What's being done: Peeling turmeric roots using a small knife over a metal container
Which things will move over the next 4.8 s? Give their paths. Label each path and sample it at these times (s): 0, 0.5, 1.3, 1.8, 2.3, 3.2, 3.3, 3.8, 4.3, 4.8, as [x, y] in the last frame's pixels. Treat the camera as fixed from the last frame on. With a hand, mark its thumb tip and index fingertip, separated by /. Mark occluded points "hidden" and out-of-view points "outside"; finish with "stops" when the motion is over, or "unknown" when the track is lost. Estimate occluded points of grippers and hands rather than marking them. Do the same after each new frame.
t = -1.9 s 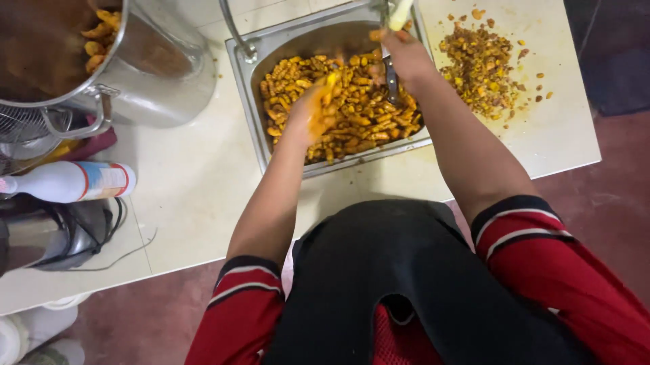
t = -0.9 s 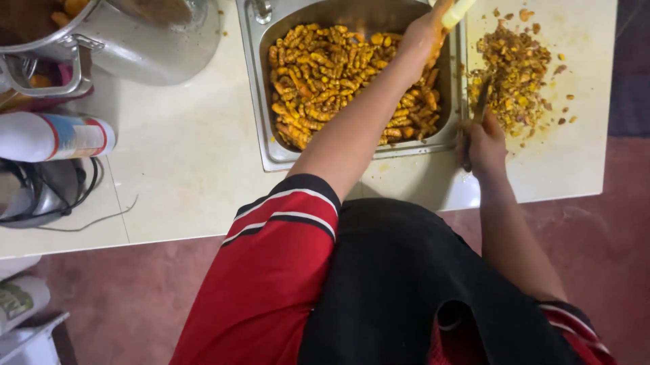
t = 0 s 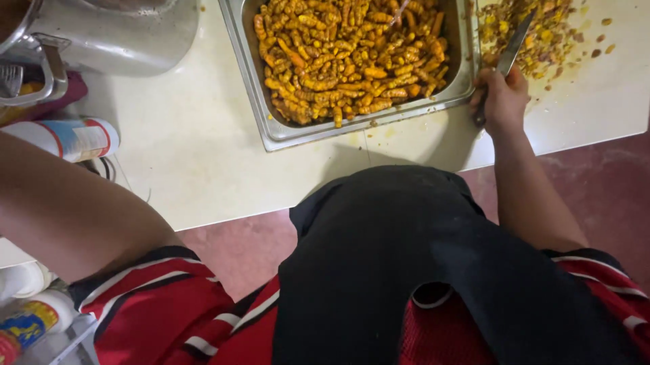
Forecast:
small dark-handled knife: [504, 67] [506, 69] [505, 73] [504, 67] [502, 67] [478, 41] [469, 42] [428, 50] [440, 43] [532, 30]
long branched turmeric root: hidden hidden hidden hidden hidden [420, 4] [419, 15] [406, 34] [416, 35] outside
left hand: [13, 33]/[3, 31] [373, 33]/[386, 33] [389, 54]/[382, 44] [364, 34]/[344, 28] unknown
right hand: [484, 75]/[485, 78] [488, 73]/[489, 74] [489, 73]/[487, 72] [485, 71]/[483, 69] [485, 68]/[483, 68] [481, 57]/[474, 41] [466, 54]/[467, 29] [429, 59]/[431, 21] [444, 54]/[438, 28] [529, 27]/outside

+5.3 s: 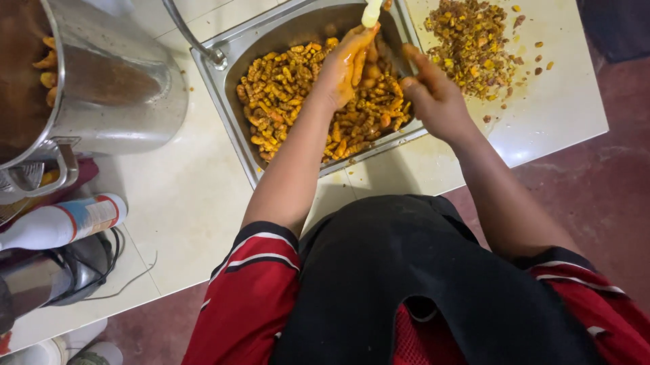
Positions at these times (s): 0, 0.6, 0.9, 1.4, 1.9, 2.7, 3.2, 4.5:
small dark-handled knife: [403, 71] [379, 78] [379, 76] [377, 86] [391, 91] [375, 90] [423, 84] [450, 60]
left hand: [370, 31]/[381, 27] [356, 41]/[377, 40] [358, 44]/[377, 48] [358, 40]/[382, 37] [357, 49]/[378, 50] [358, 35]/[381, 29] [344, 43]/[365, 39] [355, 33]/[372, 39]
right hand: [408, 82]/[408, 47] [382, 88]/[377, 55] [383, 85]/[375, 56] [379, 94]/[371, 62] [386, 85]/[375, 63] [379, 98]/[373, 70] [420, 74]/[420, 43] [445, 66]/[458, 29]

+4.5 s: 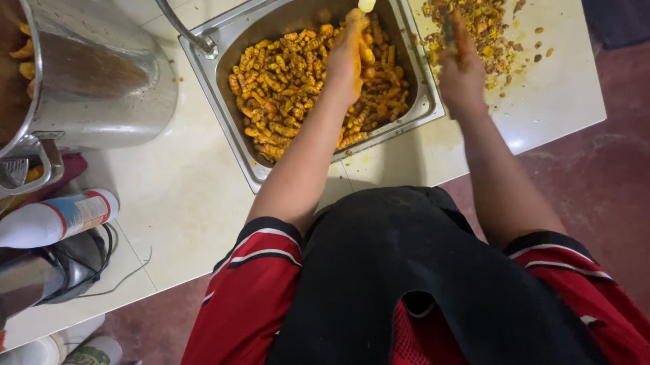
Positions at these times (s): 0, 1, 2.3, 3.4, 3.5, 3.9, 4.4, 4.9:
small dark-handled knife: [450, 46] [400, 63] [380, 69] [382, 67] [380, 68] [384, 68] [389, 70] [405, 78]
long branched turmeric root: [364, 43] [382, 51] [370, 37] [372, 36] [372, 38] [370, 46] [370, 54] [376, 51]
left hand: [351, 17]/[369, 23] [370, 29]/[375, 40] [358, 17]/[370, 22] [369, 11]/[389, 5] [369, 14]/[389, 8] [362, 17]/[388, 13] [369, 25]/[389, 22] [366, 26]/[385, 16]
right hand: [444, 52]/[458, 12] [405, 59]/[403, 31] [382, 77]/[382, 48] [386, 78]/[379, 51] [385, 77]/[377, 53] [385, 72]/[381, 54] [391, 79]/[386, 50] [406, 67]/[398, 42]

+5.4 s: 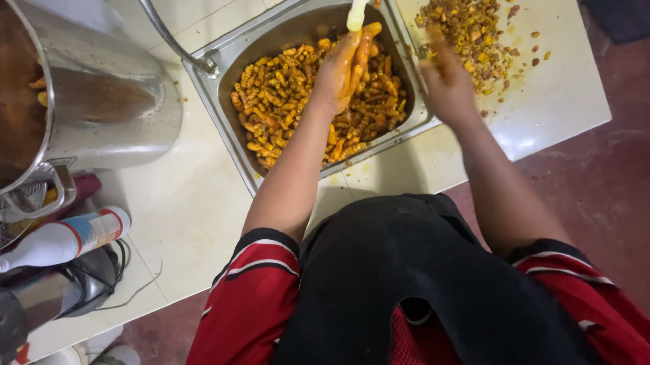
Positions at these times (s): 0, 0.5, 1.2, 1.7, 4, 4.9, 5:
small dark-handled knife: [431, 59] [376, 79] [383, 77] [390, 69] [363, 76] [393, 79] [402, 81]
long branched turmeric root: [362, 55] [368, 56] [363, 68] [371, 65] hidden hidden hidden
left hand: [355, 32]/[376, 26] [360, 37]/[380, 34] [363, 46]/[381, 51] [367, 48]/[383, 52] [255, 88]/[245, 92] [306, 61]/[298, 45] [325, 52]/[315, 35]
right hand: [425, 65]/[434, 27] [379, 85]/[378, 62] [386, 85]/[379, 60] [393, 80]/[384, 55] [353, 58]/[359, 37] [391, 86]/[396, 74] [397, 87]/[401, 78]

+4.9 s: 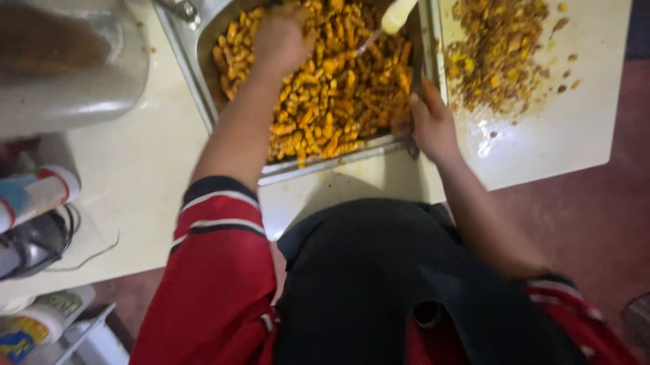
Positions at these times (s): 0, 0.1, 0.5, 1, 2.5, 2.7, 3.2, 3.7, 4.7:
small dark-handled knife: [417, 89] [427, 93] [425, 88] [429, 96] [427, 98] [427, 102] [388, 113] [389, 112] [407, 80]
slender turmeric root: hidden hidden hidden [367, 87] [378, 32] [380, 53] [366, 78] [370, 91] [375, 45]
left hand: [317, 32]/[309, 8] [341, 24]/outside [369, 13]/[355, 8] [369, 107]/[369, 74] [388, 17]/outside [375, 10]/[388, 53] [368, 82]/[379, 55] [377, 91]/[397, 86] [385, 16]/[387, 30]
right hand: [415, 99]/[421, 81] [420, 101]/[425, 87] [419, 93]/[418, 79] [422, 104]/[419, 89] [419, 109]/[423, 83] [416, 110]/[427, 80] [393, 129]/[399, 83] [397, 126]/[399, 87] [412, 97]/[413, 64]

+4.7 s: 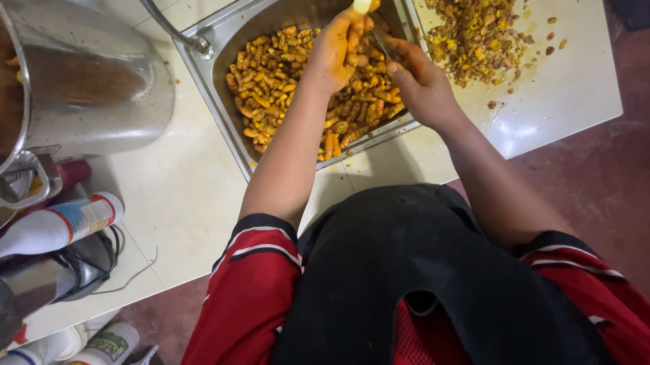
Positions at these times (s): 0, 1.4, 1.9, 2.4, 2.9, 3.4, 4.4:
small dark-handled knife: [388, 55] [363, 78] [364, 79] [377, 60] [377, 59] [475, 32] [383, 52]
slender turmeric root: [356, 35] [360, 40] [360, 42] [365, 74] [364, 72] [361, 47] [361, 64]
left hand: [360, 9]/[365, 21] [354, 23]/[386, 12] [354, 28]/[371, 19] [361, 40]/[387, 29] [364, 38]/[381, 35] [364, 23]/[371, 7] [362, 35]/[372, 40]
right hand: [394, 68]/[391, 42] [369, 90]/[361, 62] [369, 91]/[362, 59] [381, 71]/[374, 38] [383, 68]/[379, 41] [475, 32]/[499, 2] [385, 63]/[379, 31]

